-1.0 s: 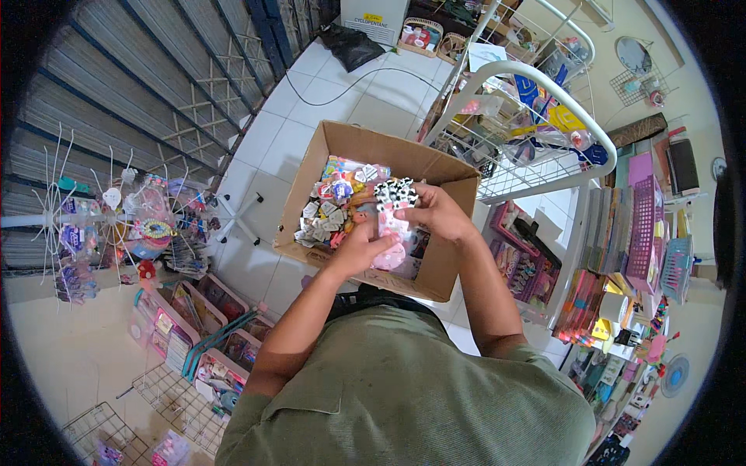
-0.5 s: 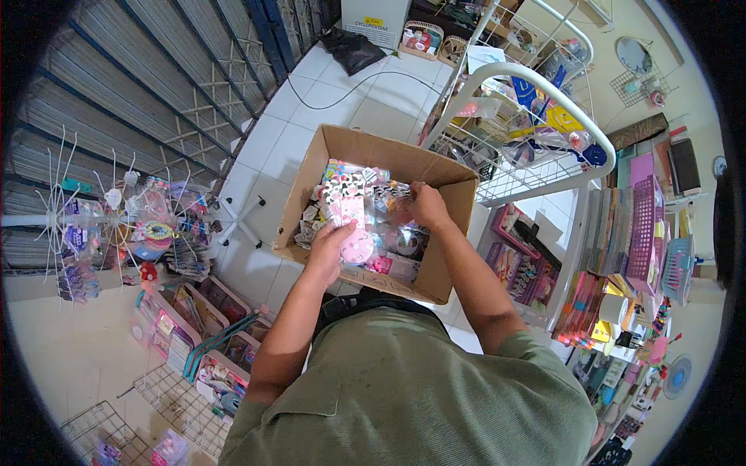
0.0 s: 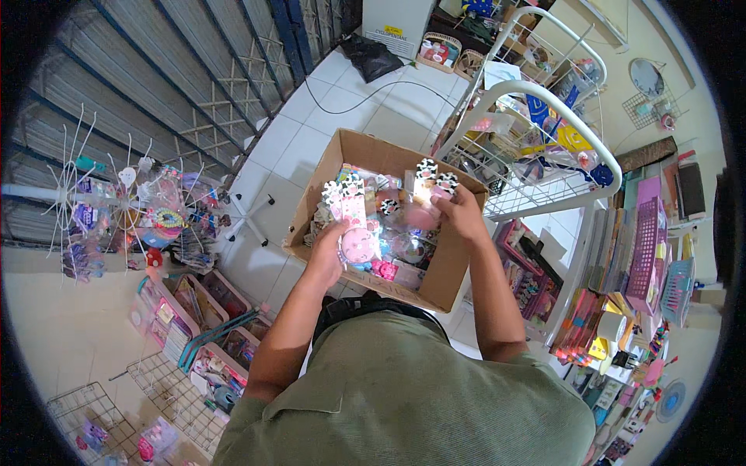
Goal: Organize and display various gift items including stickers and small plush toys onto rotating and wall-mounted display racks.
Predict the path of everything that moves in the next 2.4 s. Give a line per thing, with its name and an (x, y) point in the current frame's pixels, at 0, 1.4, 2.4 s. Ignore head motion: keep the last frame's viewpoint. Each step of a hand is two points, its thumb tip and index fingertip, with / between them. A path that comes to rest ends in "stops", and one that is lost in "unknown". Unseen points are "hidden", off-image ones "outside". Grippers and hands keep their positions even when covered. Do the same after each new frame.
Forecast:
bunch of packaged plush items with cow-print cards: (351, 221) (201, 380) (191, 410)
pink plush item with cow-print card: (429, 198) (169, 350) (55, 377)
left hand: (344, 222)/(356, 216) (204, 383)/(200, 374) (192, 408)/(191, 407)
right hand: (433, 199)/(436, 190) (160, 342)/(161, 345) unknown

